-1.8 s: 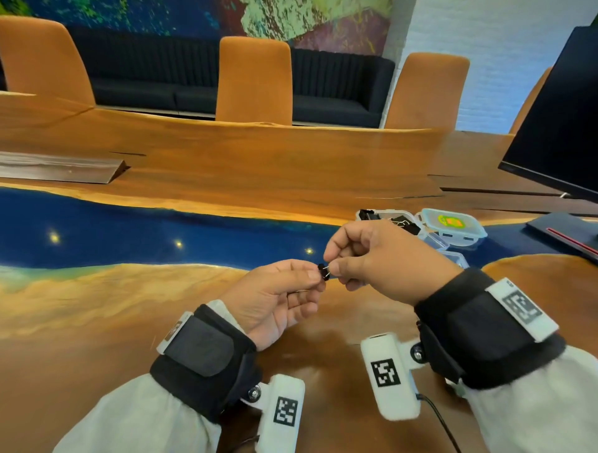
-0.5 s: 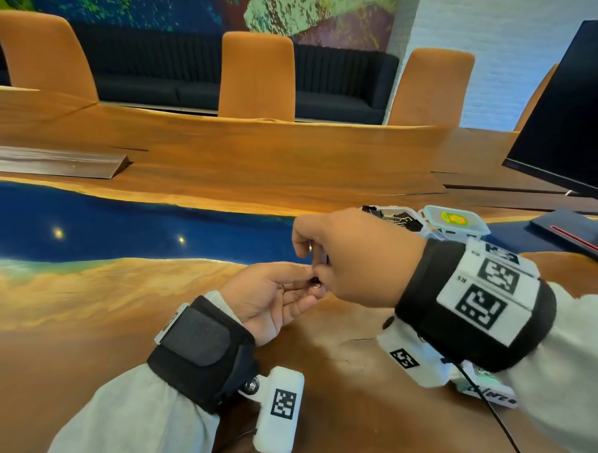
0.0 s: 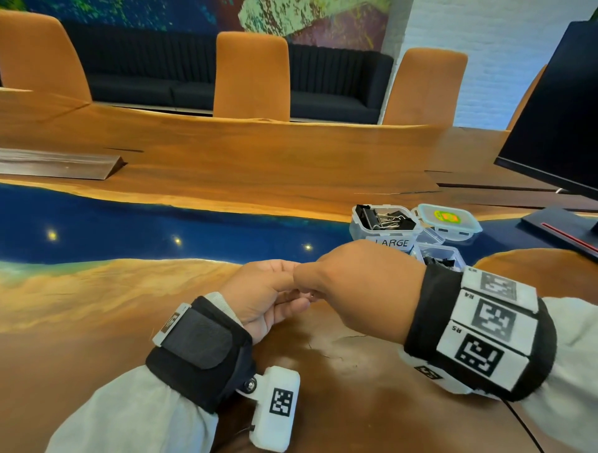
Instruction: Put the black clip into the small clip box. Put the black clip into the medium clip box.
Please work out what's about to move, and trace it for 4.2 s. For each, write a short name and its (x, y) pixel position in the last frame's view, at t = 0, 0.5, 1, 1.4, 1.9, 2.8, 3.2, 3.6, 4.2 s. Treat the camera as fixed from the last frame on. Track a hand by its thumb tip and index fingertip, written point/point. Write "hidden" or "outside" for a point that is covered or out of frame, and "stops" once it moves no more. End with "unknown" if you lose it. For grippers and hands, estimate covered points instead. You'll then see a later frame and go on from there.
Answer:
small black binder clip: (311, 278) (312, 278) (326, 281) hidden hidden hidden hidden hidden hidden
medium black binder clip: hidden (355, 268) (355, 268) (355, 268) (355, 268) (355, 268) (334, 250) (328, 261) (335, 273)
clip box labeled Small: hidden (462, 306) (458, 300) (415, 312) (462, 295) hidden hidden (474, 303) (474, 303)
left hand: (316, 279)/(315, 273) (305, 270)/(313, 267) (319, 279)/(332, 275) (402, 283)/(417, 287) (355, 259)/(363, 259) (296, 256)/(303, 258) (303, 259)/(306, 261) (333, 269)/(331, 261) (324, 289)/(334, 274)
right hand: (327, 291)/(306, 294) (437, 282)/(427, 263) (473, 318)/(447, 273) (421, 325)/(398, 273) (469, 312)/(446, 264) (372, 261)/(363, 249) (338, 236)/(337, 243) (339, 264)/(338, 264) (341, 273)/(342, 271)

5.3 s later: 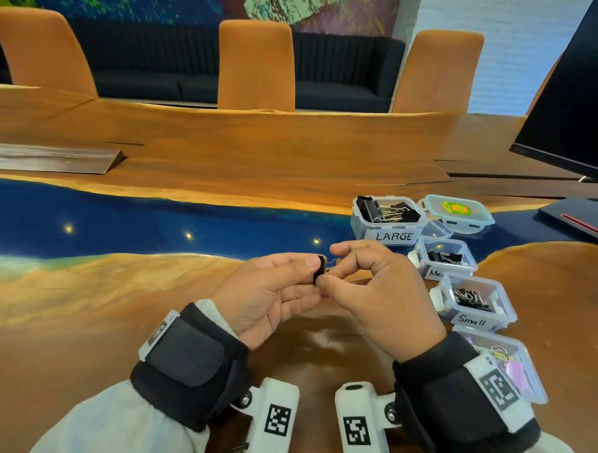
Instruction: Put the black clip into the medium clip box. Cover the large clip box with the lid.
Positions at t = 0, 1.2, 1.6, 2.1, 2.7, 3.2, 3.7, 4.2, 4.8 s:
medium black binder clip: (320, 269) (313, 274) (309, 272) (307, 269) (341, 274) (364, 297) hidden hidden hidden
clip box labeled Medium: (443, 260) (443, 260) (443, 260) (436, 262) (381, 319) (384, 340) (396, 333) (393, 312) (405, 276)
left hand: (314, 261)/(325, 258) (306, 259)/(314, 259) (304, 259)/(307, 257) (302, 258)/(306, 254) (340, 269)/(336, 258) (366, 307)/(369, 296) (386, 310)/(392, 310) (379, 280)/(383, 262) (355, 256)/(356, 253)
right hand: (320, 279)/(327, 284) (406, 219)/(408, 201) (431, 263)/(434, 232) (427, 274)/(417, 235) (386, 328)/(351, 241) (379, 349)/(351, 216) (377, 351)/(363, 201) (377, 336)/(373, 187) (404, 294)/(378, 231)

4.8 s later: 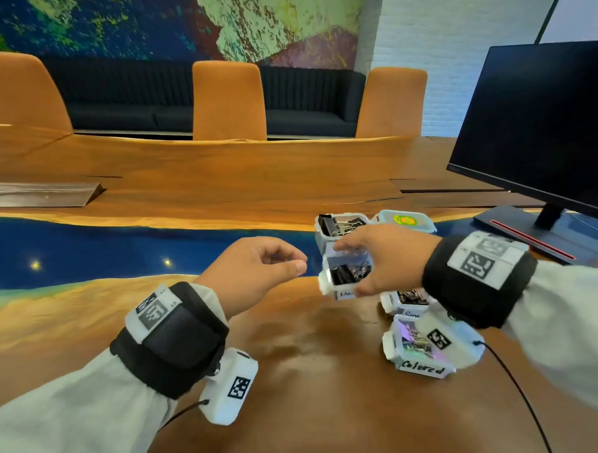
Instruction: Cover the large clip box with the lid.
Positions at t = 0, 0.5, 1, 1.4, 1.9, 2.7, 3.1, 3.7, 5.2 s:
clip box labeled Medium: (348, 276) (390, 264) (392, 268) stops
clip box labeled LARGE: (341, 230) (341, 230) (341, 230) (335, 236) (322, 244) (316, 278) (313, 289) (312, 300) (314, 297)
light blue lid with yellow sticker: (406, 220) (406, 220) (404, 227) (403, 223) (401, 219) (443, 241) (355, 235) (312, 269) (312, 274)
left hand: (307, 263)/(308, 261) (295, 279)/(299, 279) (309, 243)/(308, 246) (319, 224)/(311, 214) (295, 235)/(296, 219) (291, 277)/(282, 247) (292, 282)/(276, 223) (304, 309)/(296, 259) (301, 311)/(288, 268)
right hand: (351, 292)/(330, 243) (395, 275)/(383, 244) (385, 222)/(383, 221) (374, 226)/(365, 227) (418, 243)/(410, 229) (441, 267)/(443, 239) (367, 275)/(354, 228) (325, 312)/(303, 249) (356, 283)/(354, 260)

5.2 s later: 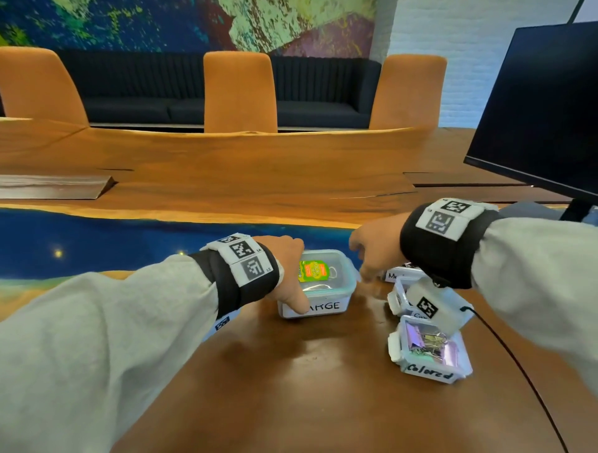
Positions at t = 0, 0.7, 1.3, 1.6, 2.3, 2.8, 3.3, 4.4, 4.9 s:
left hand: (305, 308)/(293, 265) (309, 304)/(302, 267) (290, 265)/(275, 241) (275, 269)/(272, 268) (276, 270)/(279, 262) (279, 257)/(291, 255) (286, 250)/(286, 250) (288, 250)/(276, 254) (281, 256)/(282, 254)
right hand: (362, 282)/(361, 257) (340, 277)/(325, 257) (328, 305)/(329, 270) (327, 308)/(332, 271) (332, 308)/(330, 265) (329, 307)/(327, 264) (332, 304)/(326, 260) (323, 311)/(323, 254) (326, 310)/(322, 255)

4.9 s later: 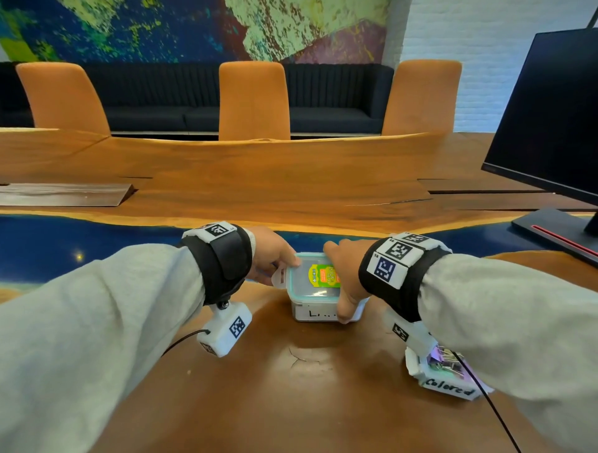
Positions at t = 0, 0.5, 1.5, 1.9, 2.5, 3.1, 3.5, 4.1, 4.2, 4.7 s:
left hand: (296, 264)/(297, 262) (295, 262)/(295, 262) (294, 260)/(294, 259) (297, 263)/(314, 255) (330, 316)/(320, 255) (328, 316)/(315, 263) (334, 317)/(317, 261) (334, 320)/(314, 246) (332, 288)/(300, 242) (284, 265)/(288, 259)
right hand: (342, 321)/(337, 264) (340, 324)/(336, 264) (336, 320)/(335, 270) (338, 315)/(335, 268) (341, 314)/(337, 272) (342, 266)/(367, 277) (345, 272)/(356, 281) (328, 312)/(314, 245) (328, 312)/(316, 247) (328, 305)/(336, 272)

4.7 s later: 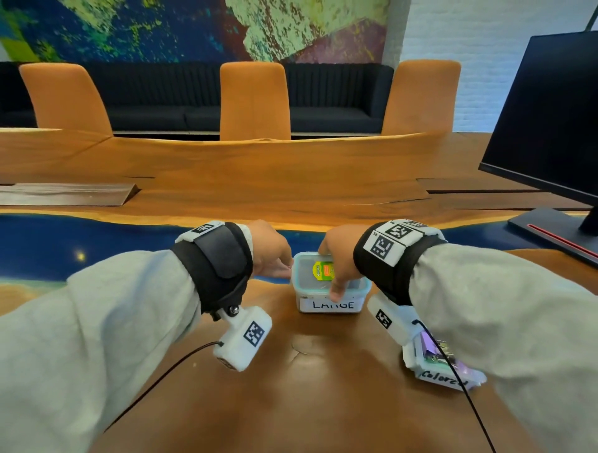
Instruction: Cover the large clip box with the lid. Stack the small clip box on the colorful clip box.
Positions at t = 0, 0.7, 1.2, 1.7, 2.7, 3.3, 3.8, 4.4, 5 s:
clip box labeled Medium: hidden (413, 271) (413, 271) (413, 271) (413, 271) (413, 271) (413, 271) (409, 261) (357, 385)
clip box labeled LARGE: (330, 293) (299, 246) (308, 249) stops
light blue lid with yellow sticker: (326, 271) (298, 229) stops
clip box labeled Colored: (441, 361) (441, 361) (445, 357) (400, 356) (335, 304) (343, 312) stops
small clear plastic lid: hidden (403, 246) (403, 246) (403, 246) (443, 260) (444, 219) (353, 227) (332, 243) (314, 293)
left hand: (285, 262)/(289, 257) (276, 246)/(284, 226) (394, 343)/(396, 302) (390, 376)/(390, 320) (324, 322)/(328, 280) (337, 327)/(330, 255) (363, 246)/(354, 226) (335, 264)/(327, 234) (318, 327)/(316, 280)
right hand: (328, 300)/(336, 269) (368, 226)/(359, 215) (476, 377)/(468, 333) (419, 350)/(425, 322) (441, 261)/(442, 253) (435, 220)/(431, 205) (379, 238)/(370, 201) (398, 270)/(413, 249) (360, 410)/(357, 334)

